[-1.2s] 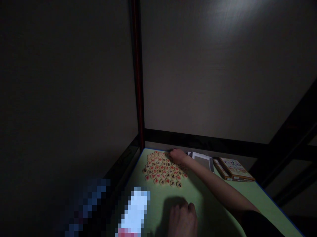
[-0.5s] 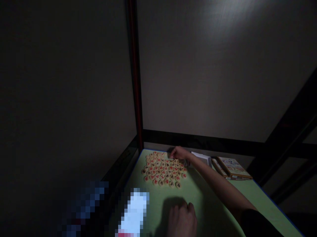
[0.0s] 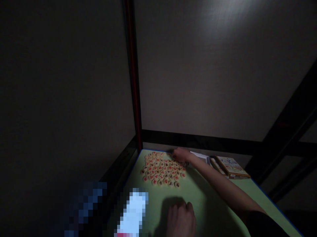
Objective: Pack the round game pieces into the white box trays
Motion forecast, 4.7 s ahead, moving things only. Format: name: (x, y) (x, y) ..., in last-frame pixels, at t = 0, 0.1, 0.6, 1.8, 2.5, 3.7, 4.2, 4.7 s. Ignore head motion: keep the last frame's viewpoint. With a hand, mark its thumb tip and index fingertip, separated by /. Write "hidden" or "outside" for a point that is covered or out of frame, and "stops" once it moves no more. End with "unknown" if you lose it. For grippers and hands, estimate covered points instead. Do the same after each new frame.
left hand: (188, 213)/(189, 209) (188, 213)/(189, 209) (188, 214)/(189, 211) (188, 213)/(189, 210) (187, 214)/(190, 211) (189, 215)/(191, 208) (189, 208)/(191, 206) (147, 161)/(149, 163)
right hand: (176, 158)/(173, 159) (175, 156)/(172, 157) (175, 155)/(172, 156) (179, 158)/(175, 158) (176, 155)/(173, 155) (170, 155)/(166, 155) (171, 155)/(168, 156) (159, 157)/(156, 158)

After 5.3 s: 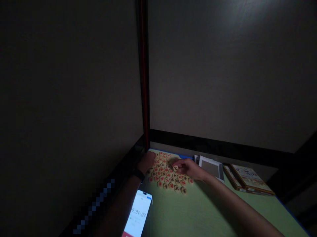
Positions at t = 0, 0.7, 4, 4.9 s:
round wooden game piece: (176, 168) (189, 188) stops
left hand: (151, 159)/(154, 161) (146, 161)/(148, 162) (160, 156)/(163, 157) unknown
right hand: (179, 171)/(172, 169) (192, 193)/(187, 188) (172, 155)/(168, 156) (171, 154)/(167, 155)

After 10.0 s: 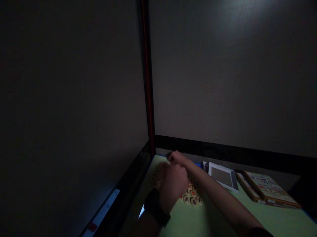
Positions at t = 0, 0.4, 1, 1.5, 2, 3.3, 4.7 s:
white box tray: (222, 176) (222, 176) (222, 176) (222, 176) (222, 176) (239, 222) outside
left hand: (179, 174)/(182, 175) (213, 219)/(212, 211) (211, 221)/(209, 210) (211, 221)/(209, 210) (210, 221)/(209, 210) (197, 208)/(202, 203) outside/(199, 236)
right hand: (173, 162)/(168, 163) (181, 160)/(174, 161) (178, 162)/(173, 161) (181, 163)/(177, 164) (175, 162)/(172, 164) outside/(237, 230) outside

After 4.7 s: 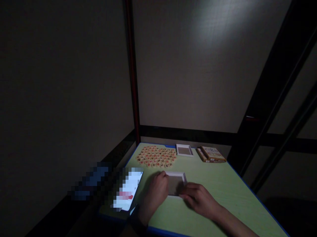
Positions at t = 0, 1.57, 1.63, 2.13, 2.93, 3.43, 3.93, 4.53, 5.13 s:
round wooden game piece: hidden (172, 163) (173, 164) (174, 171) (176, 168) (182, 164) (177, 168) (172, 173) (169, 175)
round wooden game piece: hidden hidden hidden (138, 157) (156, 168) (170, 176) (170, 176) (168, 175) (168, 178)
left hand: (164, 181)/(168, 182) (163, 174)/(165, 175) (155, 167)/(157, 168) (136, 159)/(140, 158) (134, 157)/(136, 159) (169, 175)/(171, 175) (168, 178)/(171, 174) (169, 177)/(170, 173) (167, 180)/(170, 176)
right hand: (181, 194)/(178, 197) (171, 164)/(170, 164) (173, 166)/(170, 166) (176, 175)/(171, 173) (174, 174)/(171, 168) (179, 166)/(180, 164) (176, 171)/(174, 165) (173, 174)/(170, 172) (170, 176)/(167, 175)

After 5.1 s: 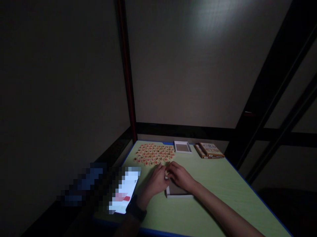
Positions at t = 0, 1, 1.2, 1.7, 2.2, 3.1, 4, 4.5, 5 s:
left hand: (165, 178)/(168, 174) (167, 175)/(169, 172) (168, 176)/(169, 172) (171, 176)/(170, 171) (172, 179)/(169, 169) (167, 185)/(170, 171) (167, 181)/(168, 170) stops
right hand: (169, 174)/(166, 174) (179, 158)/(176, 157) (177, 152)/(174, 152) (165, 144)/(160, 144) (152, 144)/(148, 144) (146, 144)/(145, 145) stops

